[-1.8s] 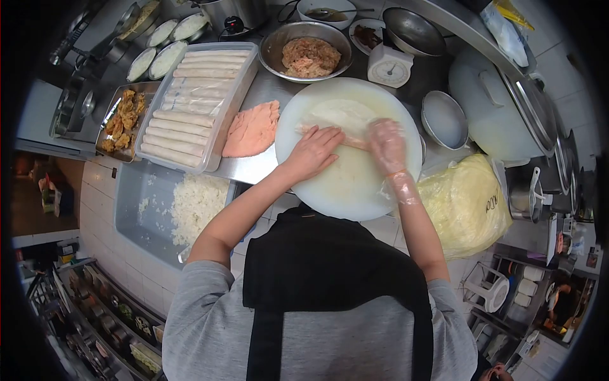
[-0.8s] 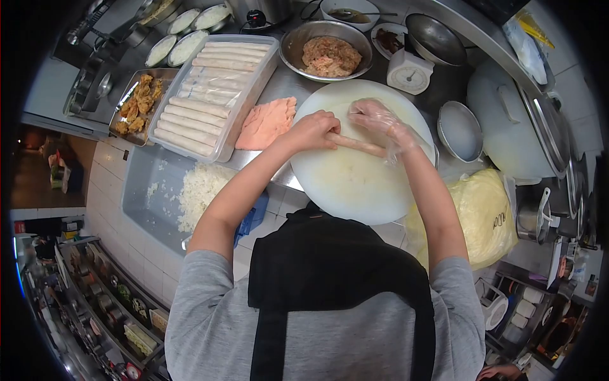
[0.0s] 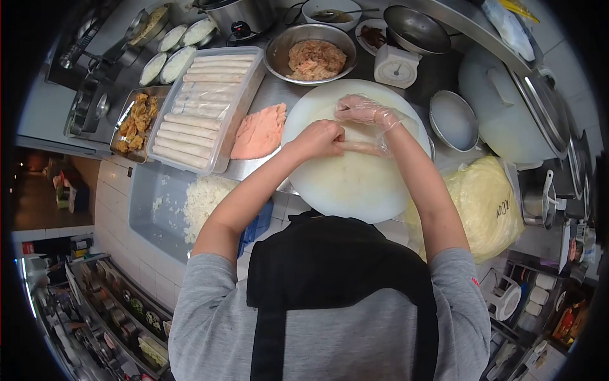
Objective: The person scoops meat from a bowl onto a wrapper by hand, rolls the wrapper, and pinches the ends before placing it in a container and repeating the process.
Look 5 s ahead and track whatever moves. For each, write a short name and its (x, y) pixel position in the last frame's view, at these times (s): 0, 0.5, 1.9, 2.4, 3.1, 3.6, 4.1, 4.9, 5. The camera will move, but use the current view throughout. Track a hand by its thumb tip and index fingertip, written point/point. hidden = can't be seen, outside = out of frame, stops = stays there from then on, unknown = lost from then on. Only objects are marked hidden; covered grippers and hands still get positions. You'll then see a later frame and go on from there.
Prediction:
left hand: (338, 154)/(338, 141) (361, 158)/(359, 144) (321, 151)/(321, 138) (321, 153)/(320, 140) (333, 159)/(331, 149) (345, 164)/(343, 152) (315, 151)/(317, 143) (324, 152)/(336, 133) (326, 148)/(336, 128)
right hand: (337, 116)/(343, 114) (360, 118)/(368, 118) (391, 146)/(393, 140) (391, 162)/(395, 155) (375, 162)/(376, 153) (365, 163)/(369, 154) (392, 159)/(398, 155) (397, 152)/(394, 148) (396, 147)/(394, 144)

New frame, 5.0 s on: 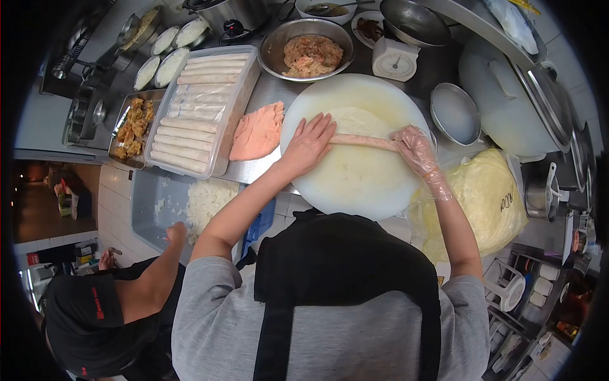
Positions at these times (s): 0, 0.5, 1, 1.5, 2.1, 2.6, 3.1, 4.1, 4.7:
left hand: (325, 146)/(335, 125) (340, 143)/(354, 130) (340, 138)/(354, 128) (363, 178)/(364, 146) (356, 185)/(354, 149) stops
right hand: (397, 143)/(395, 140) (388, 147)/(386, 139) (385, 141)/(384, 134) (439, 111)/(440, 111) (406, 129)/(420, 124) (389, 143)/(393, 128) (434, 103)/(445, 98) (325, 127)/(336, 116) (458, 121)/(468, 118)

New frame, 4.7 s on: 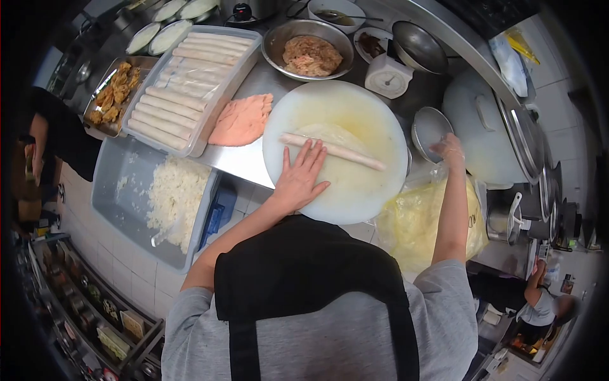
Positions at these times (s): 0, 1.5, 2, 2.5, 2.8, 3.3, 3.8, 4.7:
meat-filled spring roll: (333, 150) (335, 151) (342, 146) (344, 134) (343, 129) (334, 163) (348, 134) (385, 155)
left hand: (326, 184)/(324, 149) (326, 185)/(325, 151) (317, 150)/(334, 139) (329, 138)/(339, 129) (330, 128)/(340, 123) (322, 181)/(335, 159) (357, 144)/(360, 111) (414, 145)/(419, 138)
right hand: (435, 144)/(445, 143) (365, 156)/(376, 147) (361, 153)/(359, 146) (352, 143)/(351, 139) (351, 132)/(353, 128) (342, 169)/(346, 162) (396, 162)/(399, 153) (391, 155)/(407, 130)

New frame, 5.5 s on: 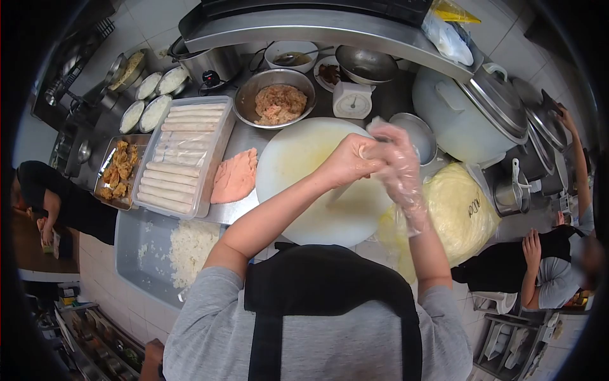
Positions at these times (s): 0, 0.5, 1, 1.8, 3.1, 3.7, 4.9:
meat-filled spring roll: (348, 177) (346, 189) (338, 178) (338, 180) (330, 156) (329, 152) (330, 157)
left hand: (383, 175)/(380, 167) (374, 158)/(371, 158) (372, 163)/(377, 160) (379, 169)/(369, 171) (345, 151)/(347, 145) (351, 155)/(349, 157) (356, 160)/(348, 164)
right hand: (369, 166)/(373, 139) (354, 177)/(344, 172) (356, 178)/(358, 149) (359, 170)/(358, 145) (334, 184)/(330, 157) (356, 164)/(350, 140) (346, 188)/(343, 157)

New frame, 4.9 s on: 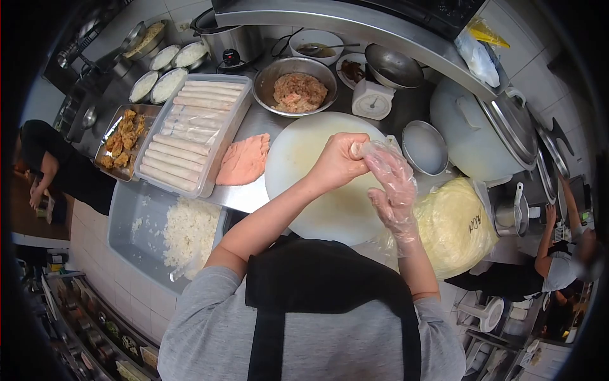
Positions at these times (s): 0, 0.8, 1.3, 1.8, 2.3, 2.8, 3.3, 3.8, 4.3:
meat-filled spring roll: (354, 154) (358, 155) (352, 162) (350, 177) (354, 162) (345, 170) (347, 173) (350, 166) (338, 160)
left hand: (378, 161)/(370, 163) (378, 164)/(375, 164) (380, 163)/(380, 145) (377, 165)/(365, 167) (377, 164)/(375, 163) (374, 163)/(377, 162) (377, 166)/(373, 171) (373, 169)/(371, 168) (307, 119)/(314, 98)
right hand: (367, 188)/(369, 156) (376, 170)/(371, 145) (370, 160)/(368, 142) (374, 171)/(371, 156) (362, 184)/(365, 157) (361, 177)/(363, 156) (373, 179)/(366, 158) (376, 174)/(367, 154) (333, 185)/(328, 153)

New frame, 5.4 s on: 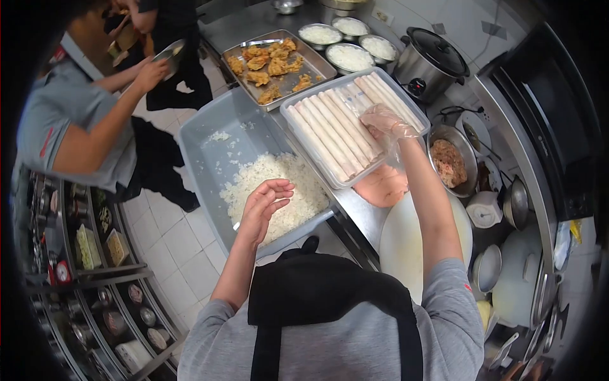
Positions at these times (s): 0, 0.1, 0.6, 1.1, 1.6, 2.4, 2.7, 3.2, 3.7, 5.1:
yellow plastic bag of wrappers: (483, 316) (483, 316) (483, 316) (465, 341) (465, 343) (466, 340) (465, 339) (461, 338) (460, 336) (448, 334)
round white wrappers: hidden hidden hidden hidden hidden hidden hidden (468, 337) (475, 357) (505, 361)
left hand: (273, 190)/(285, 182) (283, 181)/(295, 174) (410, 218)/(413, 214) (432, 334)/(432, 330) (452, 327)/(463, 331) (469, 335)/(472, 332) (475, 335)/(477, 332) (465, 344)/(469, 341) (473, 337)/(475, 339) outside
right hand: (361, 121)/(363, 125) (369, 126)/(371, 131) (476, 272)/(478, 270) (440, 350)/(440, 345) (442, 356)/(451, 361) (456, 359)/(461, 359) (460, 350)/(465, 345) (456, 336)/(457, 336) (456, 334)/(458, 334) (408, 351)/(413, 350)

